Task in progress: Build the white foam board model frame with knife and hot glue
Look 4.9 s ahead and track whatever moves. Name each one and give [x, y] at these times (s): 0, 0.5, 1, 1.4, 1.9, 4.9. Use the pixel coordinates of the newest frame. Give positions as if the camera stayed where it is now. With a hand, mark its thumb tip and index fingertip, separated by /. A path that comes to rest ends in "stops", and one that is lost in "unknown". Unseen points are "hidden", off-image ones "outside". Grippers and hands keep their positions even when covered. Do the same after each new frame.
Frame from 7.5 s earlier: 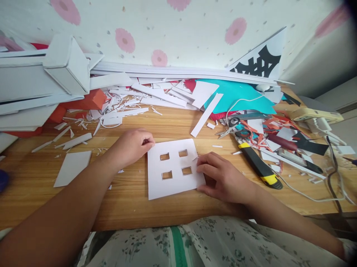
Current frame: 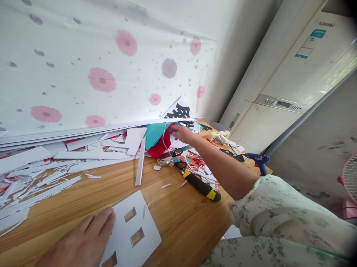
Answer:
black and yellow utility knife: [201, 185] [201, 185] [201, 185] [201, 185] [186, 190] hidden
turquoise paper sheet: [156, 133] [162, 139] stops
right hand: [173, 133]/[168, 129] [158, 161]/[155, 152] [186, 153]/[181, 152] [194, 183]/[194, 175] [192, 202]/[185, 191] outside

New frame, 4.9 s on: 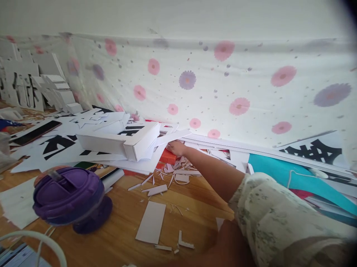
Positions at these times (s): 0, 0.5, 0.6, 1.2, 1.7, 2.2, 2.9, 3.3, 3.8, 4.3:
cream multicolor pen: hidden hidden hidden [218, 166] [352, 238] [286, 214] [241, 201] [300, 227] [332, 212] [304, 226]

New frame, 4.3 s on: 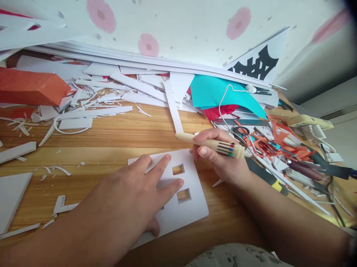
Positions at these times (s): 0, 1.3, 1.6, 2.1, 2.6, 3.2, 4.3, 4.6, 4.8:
cream multicolor pen: [211, 145] [181, 153] [181, 152] [208, 153] [224, 206] [221, 213] [211, 186] [211, 187] [211, 191]
left hand: [148, 217]/[175, 185] [151, 211]/[156, 173] [152, 209]/[156, 172] [152, 209]/[171, 179] [155, 212]/[174, 180] [154, 213]/[171, 184] [153, 209]/[178, 184] [154, 209]/[179, 185] [152, 211]/[176, 188]
right hand: [197, 149]/[196, 139] [178, 165]/[173, 151] [178, 163]/[174, 151] [190, 164]/[189, 145] [201, 210]/[201, 202] [199, 215]/[199, 212] [194, 200]/[205, 206] [195, 201]/[205, 208] [200, 204]/[208, 213]

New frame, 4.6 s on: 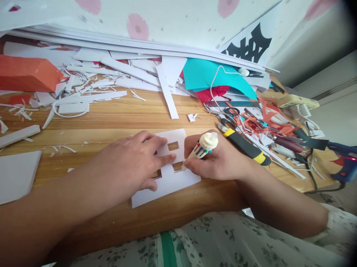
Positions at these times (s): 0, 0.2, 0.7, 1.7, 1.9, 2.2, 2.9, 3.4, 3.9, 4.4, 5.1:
cream multicolor pen: [199, 151] [199, 154] [210, 149] [197, 152] [193, 152] [193, 151] [192, 169] [174, 164] [170, 158] [195, 130] [165, 138]
left hand: [153, 180]/[174, 159] [152, 182]/[172, 162] [153, 181]/[173, 159] [155, 180]/[172, 159] [154, 181]/[172, 160] [147, 179]/[168, 156] [142, 181]/[166, 155] [141, 183]/[159, 157] [142, 180]/[161, 158] [142, 185]/[164, 151] [139, 187]/[152, 143]
right hand: [185, 163]/[194, 167] [189, 165]/[196, 170] [190, 157]/[195, 162] [184, 166]/[188, 152] [186, 162]/[187, 151] [188, 162]/[188, 151] [174, 177]/[169, 168] [158, 173]/[165, 173] [161, 170]/[164, 174] [184, 132]/[187, 139] [149, 144]/[158, 146]

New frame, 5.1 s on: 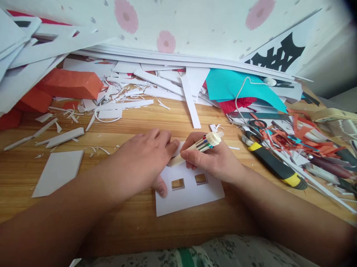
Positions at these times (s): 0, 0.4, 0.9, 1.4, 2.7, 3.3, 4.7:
white foam board with four windows: [187, 173] [187, 173] [187, 173] [187, 173] [186, 171] [230, 121] [234, 122]
white foam board with four windows: hidden hidden hidden hidden hidden [186, 172] [195, 90]
black and yellow utility knife: [276, 165] [276, 165] [276, 165] [276, 165] [276, 165] [276, 165] [282, 167]
cream multicolor pen: [195, 149] [199, 144] [193, 149] [197, 160] [203, 141] [278, 107] [180, 151]
left hand: [161, 193]/[174, 150] [162, 190]/[173, 151] [163, 184]/[170, 154] [163, 190]/[169, 157] [162, 188]/[163, 153] [169, 162]/[160, 145] [184, 121]/[172, 108]
right hand: [180, 154]/[186, 156] [185, 149]/[192, 153] [179, 156]/[187, 159] [177, 163]/[175, 163] [196, 153]/[188, 141] [253, 118]/[256, 102] [279, 172]/[267, 156]

